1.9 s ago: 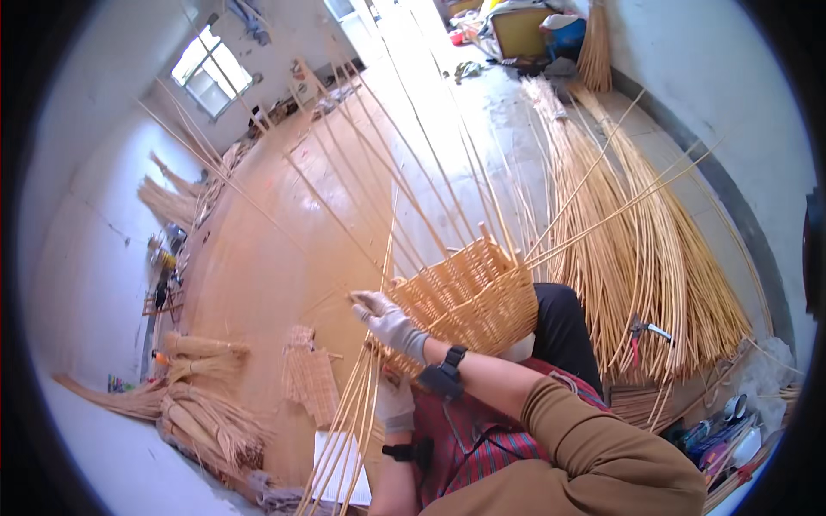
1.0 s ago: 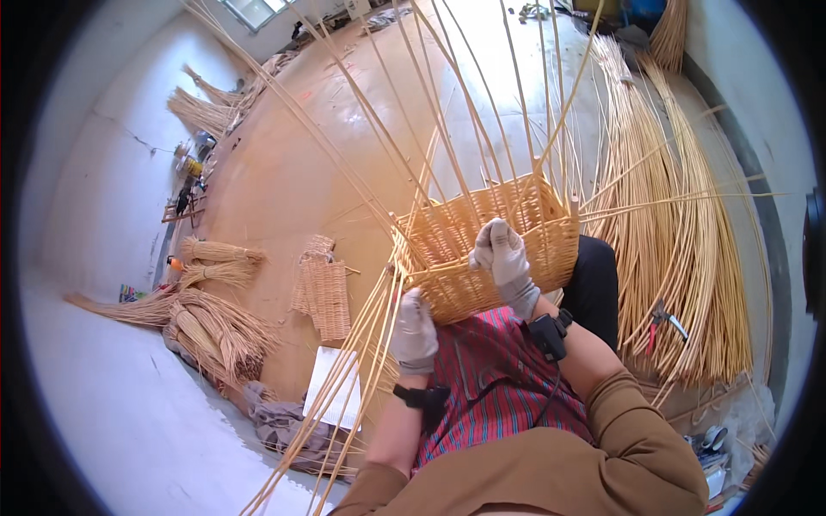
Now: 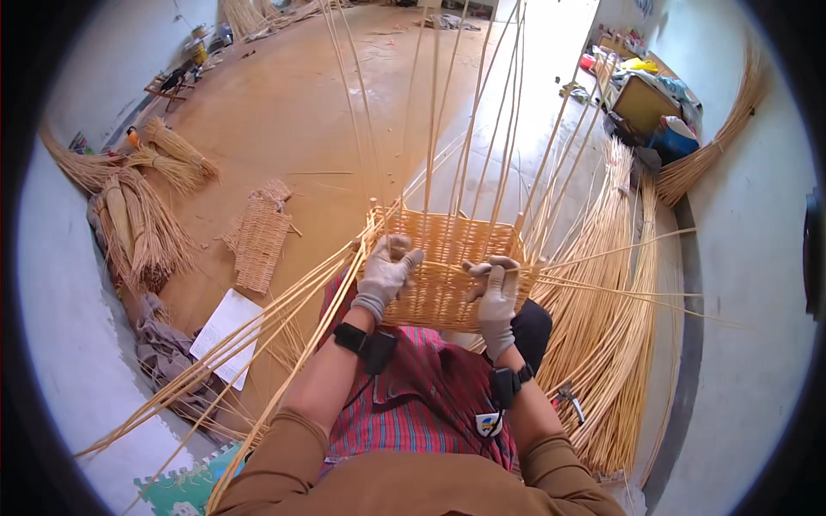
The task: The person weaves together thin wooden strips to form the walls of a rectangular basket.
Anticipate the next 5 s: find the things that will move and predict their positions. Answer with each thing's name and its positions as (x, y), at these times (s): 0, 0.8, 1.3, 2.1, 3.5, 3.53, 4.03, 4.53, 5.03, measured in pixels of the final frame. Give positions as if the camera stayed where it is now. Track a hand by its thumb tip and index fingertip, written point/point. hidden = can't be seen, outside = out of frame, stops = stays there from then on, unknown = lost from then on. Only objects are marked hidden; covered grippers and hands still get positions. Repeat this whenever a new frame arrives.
rectangular wicker basket: (445, 271) (439, 270) (452, 270) (439, 267) (444, 282) (446, 282) (422, 280) (419, 275) (437, 266)
left hand: (419, 253)/(407, 257) (460, 256)/(447, 267) (472, 225)/(459, 206) (531, 284)/(533, 257) (368, 311)/(357, 293) (366, 310)/(356, 293) (343, 302)/(345, 300) (357, 334)/(350, 299) (312, 280)/(322, 262)
right hand: (495, 266)/(491, 260) (534, 241)/(537, 222) (576, 268)/(578, 264) (612, 249)/(604, 234) (529, 265)/(539, 266) (529, 265)/(540, 263) (357, 393)/(335, 383) (339, 428)/(338, 407) (485, 274)/(461, 297)

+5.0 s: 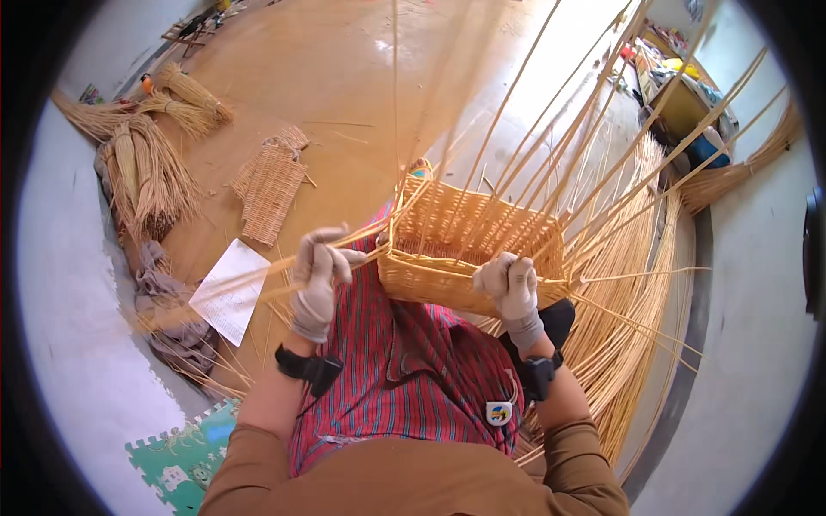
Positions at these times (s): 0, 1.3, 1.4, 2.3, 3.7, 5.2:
left hand: (327, 250)/(339, 230) (417, 235)/(395, 215) (412, 230)/(390, 211) (462, 236)/(455, 238) (519, 244)/(507, 247) (382, 252)/(366, 237)
right hand: (522, 262)/(492, 283) (443, 168)/(442, 143) (427, 147)/(433, 110) (531, 267)/(536, 263) (570, 225)/(596, 201) (415, 271)/(422, 250)

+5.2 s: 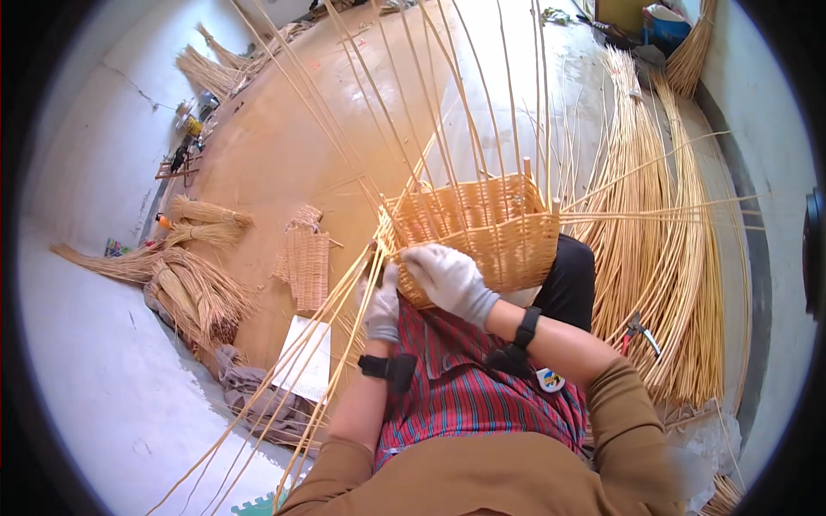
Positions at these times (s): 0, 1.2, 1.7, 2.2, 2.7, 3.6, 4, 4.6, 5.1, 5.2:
rectangular wicker basket: (472, 239) (477, 231) (476, 234) (477, 228) (472, 236) (460, 234) (455, 237) (452, 241) (459, 238) (460, 239)
left hand: (393, 271)/(379, 265) (401, 283)/(379, 266) (394, 282)/(375, 269) (391, 285)/(380, 274) (418, 278)/(390, 253) (423, 239)/(419, 235) (422, 232)/(416, 229) (474, 218)/(470, 229) (506, 230)/(502, 193) (519, 239)/(526, 202)
right hand: (409, 272)/(410, 254) (383, 213)/(392, 191) (353, 192)/(344, 218) (327, 234)/(325, 213) (456, 229)/(438, 239) (468, 214)/(469, 201) (510, 212)/(506, 204) (499, 184)/(500, 158) (574, 194)/(577, 186) (564, 167)/(575, 143)

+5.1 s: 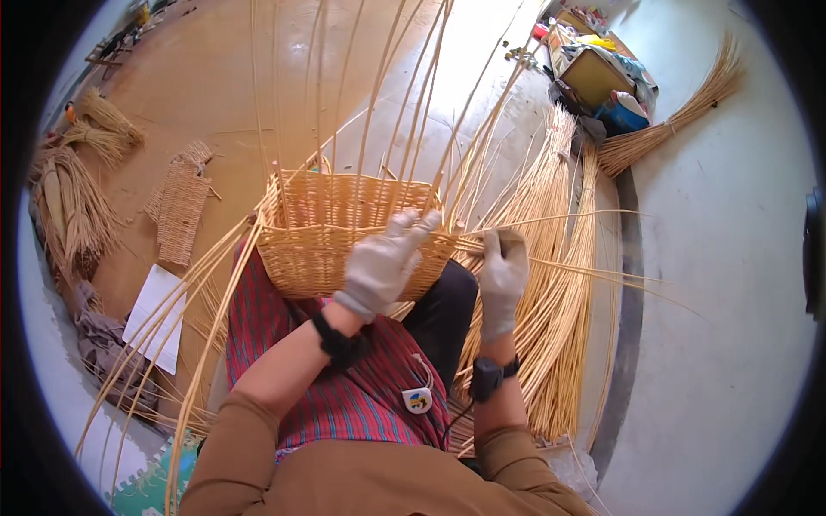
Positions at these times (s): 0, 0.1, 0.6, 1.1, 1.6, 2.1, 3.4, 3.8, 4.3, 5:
rectangular wicker basket: (355, 236) (354, 237) (347, 240) (345, 239) (332, 236) (345, 233) (360, 239) (351, 231) (348, 225) (351, 235)
left hand: (408, 243)/(420, 206) (415, 255)/(436, 221) (361, 288)/(371, 262) (276, 271)/(272, 259) (241, 270)/(237, 264) (264, 237)/(259, 225) (208, 227)/(220, 227) (286, 236)/(271, 204) (301, 231)/(274, 205) (293, 269)/(288, 254)
right hand: (488, 230)/(493, 222) (489, 201)/(509, 183) (438, 313)/(449, 261) (418, 338)/(407, 309) (282, 381)/(256, 373) (198, 330)/(179, 315) (369, 245)/(348, 270) (376, 233)/(377, 214) (351, 276)/(347, 267) (416, 239)/(421, 234)

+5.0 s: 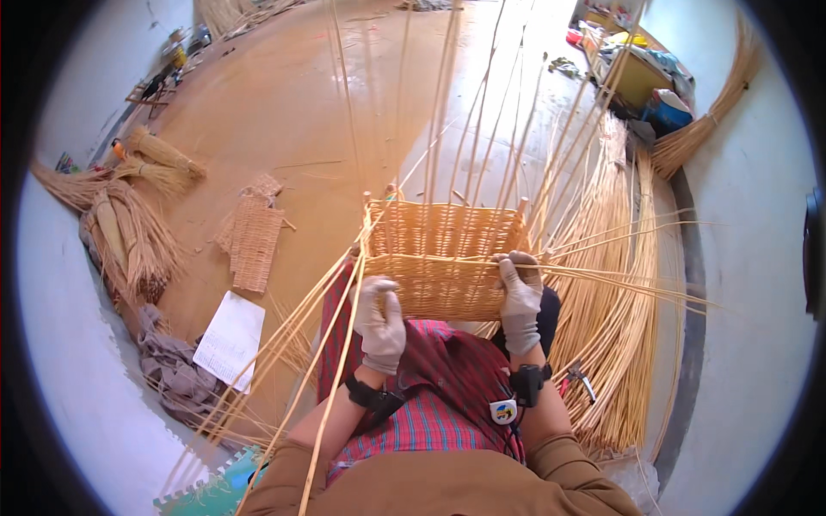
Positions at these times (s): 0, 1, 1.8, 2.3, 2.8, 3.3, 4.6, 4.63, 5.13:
left hand: (392, 294)/(388, 280) (446, 229)/(432, 230) (500, 244)/(493, 246) (372, 279)/(352, 254) (361, 272)/(355, 259) (344, 245)/(338, 236) (421, 220)/(409, 230) (420, 217)/(409, 231) (464, 219)/(456, 234)
right hand: (505, 262)/(510, 256) (507, 275)/(505, 267) (559, 291)/(556, 283) (515, 231)/(516, 239) (499, 223)/(502, 225) (324, 309)/(310, 292) (501, 217)/(499, 211) (495, 221)/(493, 214) (495, 188)/(500, 168)

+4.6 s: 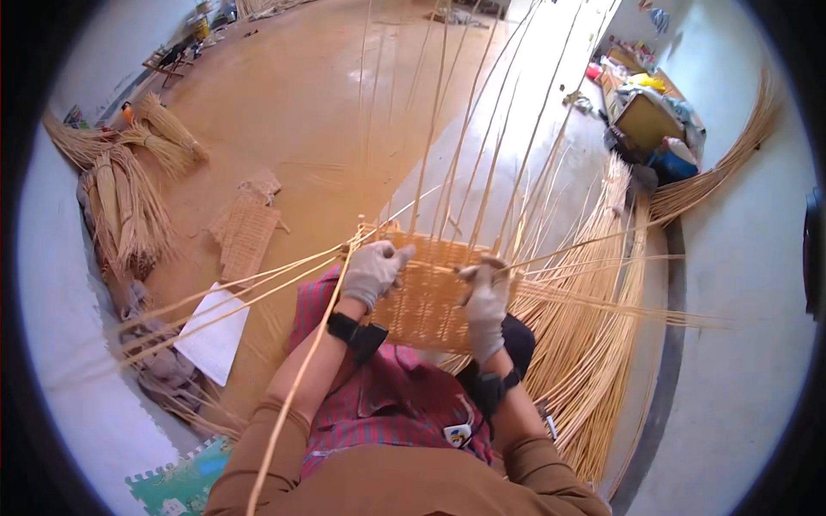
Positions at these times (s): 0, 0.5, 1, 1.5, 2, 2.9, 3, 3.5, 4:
left hand: (408, 255)/(396, 265) (451, 261)/(441, 274) (476, 251)/(469, 243) (499, 264)/(485, 268) (511, 288)/(507, 257) (516, 290)/(513, 259) (520, 294)/(514, 259) (512, 291)/(515, 260) (512, 287)/(512, 272)
right hand: (480, 270)/(479, 262) (485, 236)/(493, 217) (556, 300)/(550, 298) (543, 201)/(540, 189) (588, 251)/(579, 245) (577, 268)/(577, 269) (565, 244)/(565, 245) (601, 295)/(594, 299) (501, 267)/(496, 256)

